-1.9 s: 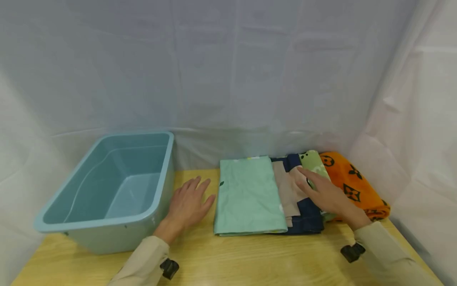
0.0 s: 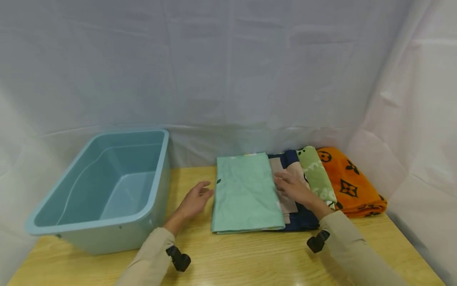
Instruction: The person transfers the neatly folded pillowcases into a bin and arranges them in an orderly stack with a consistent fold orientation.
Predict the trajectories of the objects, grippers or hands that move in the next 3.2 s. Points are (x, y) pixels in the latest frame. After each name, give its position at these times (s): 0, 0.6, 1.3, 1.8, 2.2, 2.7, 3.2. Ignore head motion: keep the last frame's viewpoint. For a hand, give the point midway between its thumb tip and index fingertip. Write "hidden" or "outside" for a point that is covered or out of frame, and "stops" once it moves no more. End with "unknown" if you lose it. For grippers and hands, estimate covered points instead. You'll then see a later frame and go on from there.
left hand: (206, 184) (209, 184) (218, 188) (219, 185) (220, 187) (222, 188) (219, 179)
right hand: (268, 174) (268, 174) (265, 178) (262, 179) (260, 179) (261, 176) (261, 167)

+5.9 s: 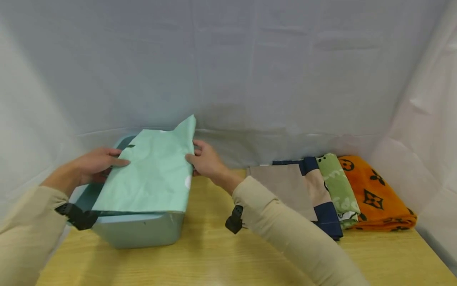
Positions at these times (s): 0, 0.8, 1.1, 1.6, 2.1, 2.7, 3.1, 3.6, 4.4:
mint green folded pillowcase: (151, 171) (138, 175) (136, 172) (134, 172) (132, 176) (154, 188) stops
left hand: (126, 157) (111, 163) (110, 161) (107, 161) (108, 161) (141, 167) (170, 163) (208, 172) (237, 180)
right hand: (183, 147) (172, 151) (169, 149) (166, 154) (162, 154) (183, 157) (214, 158) (254, 160) (285, 175)

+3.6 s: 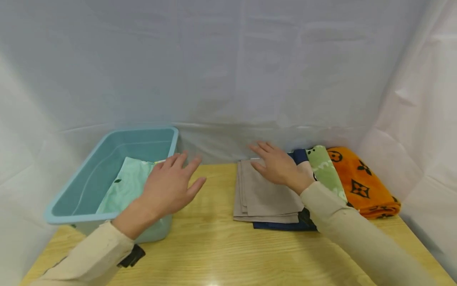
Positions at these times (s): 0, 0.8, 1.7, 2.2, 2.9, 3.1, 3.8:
beige folded pillowcase: (266, 191) (266, 191) (266, 191) (266, 191) (272, 180) (272, 181) hidden
left hand: (197, 168) (227, 175) (231, 179) (232, 175) (243, 181) (242, 182) unknown
right hand: (244, 155) (275, 169) (283, 172) (284, 175) (280, 177) (279, 177) unknown

